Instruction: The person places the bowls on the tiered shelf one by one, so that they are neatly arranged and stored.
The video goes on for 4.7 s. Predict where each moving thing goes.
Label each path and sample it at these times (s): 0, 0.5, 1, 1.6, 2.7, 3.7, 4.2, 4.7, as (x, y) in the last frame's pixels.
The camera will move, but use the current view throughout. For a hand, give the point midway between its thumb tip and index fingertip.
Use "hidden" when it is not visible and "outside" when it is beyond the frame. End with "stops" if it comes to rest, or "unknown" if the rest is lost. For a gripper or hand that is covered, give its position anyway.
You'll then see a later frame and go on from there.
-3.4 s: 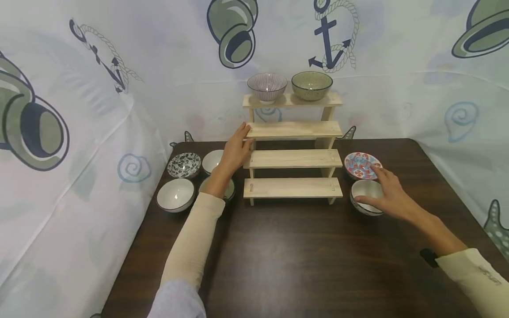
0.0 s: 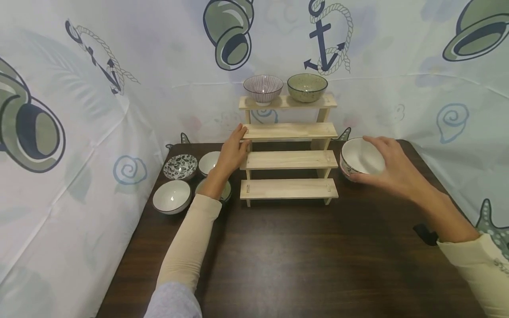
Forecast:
white bowl with dark rim and floral exterior: (364, 157) (361, 152) (352, 142) (332, 138) (311, 124) (290, 117) (284, 114) (277, 114)
right hand: (350, 158) (346, 152) (339, 140) (320, 137) (301, 119) (280, 112) (273, 108) (268, 109)

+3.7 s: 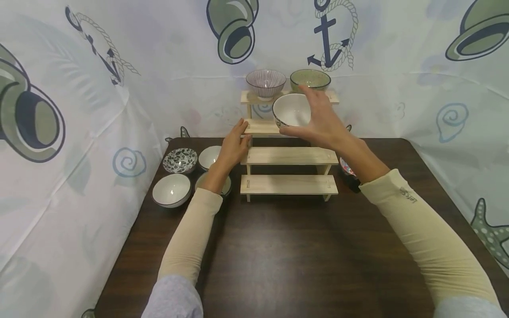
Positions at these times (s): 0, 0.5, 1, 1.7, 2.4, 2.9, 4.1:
white bowl with dark rim and floral exterior: (293, 112) (287, 110) (280, 109) (278, 110) (269, 116) (267, 116) (265, 118)
right hand: (283, 107) (276, 103) (270, 104) (268, 105) (257, 113) stops

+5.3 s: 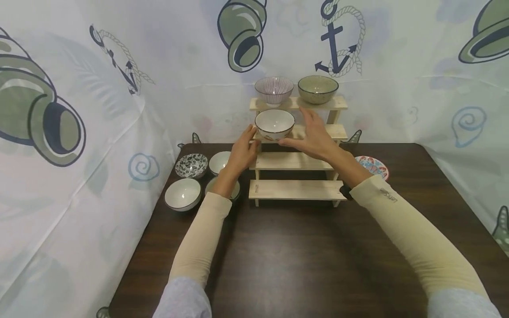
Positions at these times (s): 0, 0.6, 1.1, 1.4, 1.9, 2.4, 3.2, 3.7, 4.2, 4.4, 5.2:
right hand: (283, 124) (298, 126) (309, 128) (314, 129) unknown

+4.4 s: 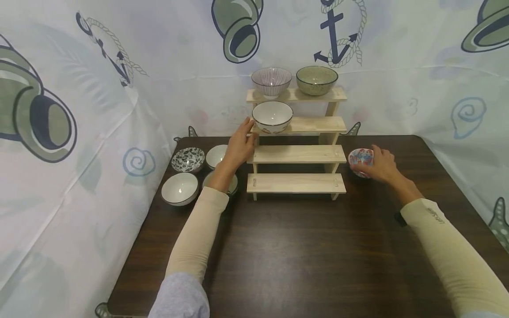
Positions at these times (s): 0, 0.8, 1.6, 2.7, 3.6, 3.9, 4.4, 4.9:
red and blue patterned bowl: (364, 163) (367, 159) (388, 158) (399, 161) hidden hidden hidden hidden
right hand: (356, 155) (355, 159) (370, 156) (376, 154) (366, 144) (361, 137) (353, 133) (339, 127)

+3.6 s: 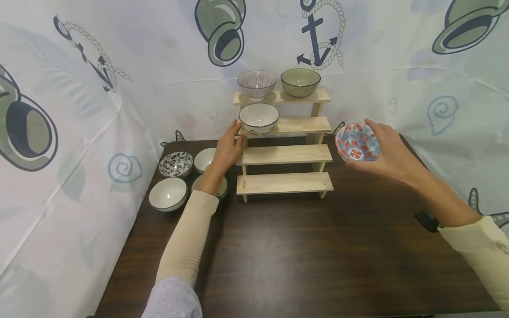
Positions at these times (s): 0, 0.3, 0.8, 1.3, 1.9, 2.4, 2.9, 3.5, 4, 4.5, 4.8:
red and blue patterned bowl: (359, 143) (355, 137) (346, 132) (333, 127) (319, 123) (313, 120) (307, 117) (302, 115) stops
right hand: (349, 142) (345, 136) (336, 131) (323, 127) (306, 123) (302, 117) (297, 116) (293, 115) stops

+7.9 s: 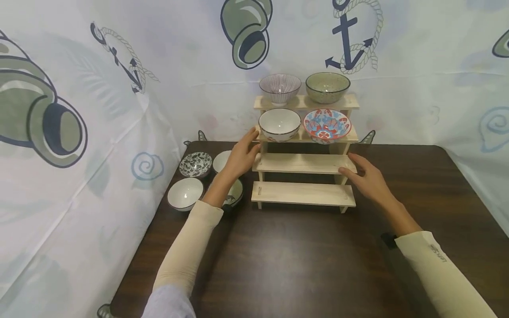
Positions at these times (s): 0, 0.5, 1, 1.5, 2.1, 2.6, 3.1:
olive bowl with dark motif inside: (231, 193) (231, 193) (231, 193) (231, 193) (231, 193) (230, 190) (222, 185)
left hand: (253, 138) (243, 152) (234, 174) (237, 189) (230, 189) (226, 189) (219, 183)

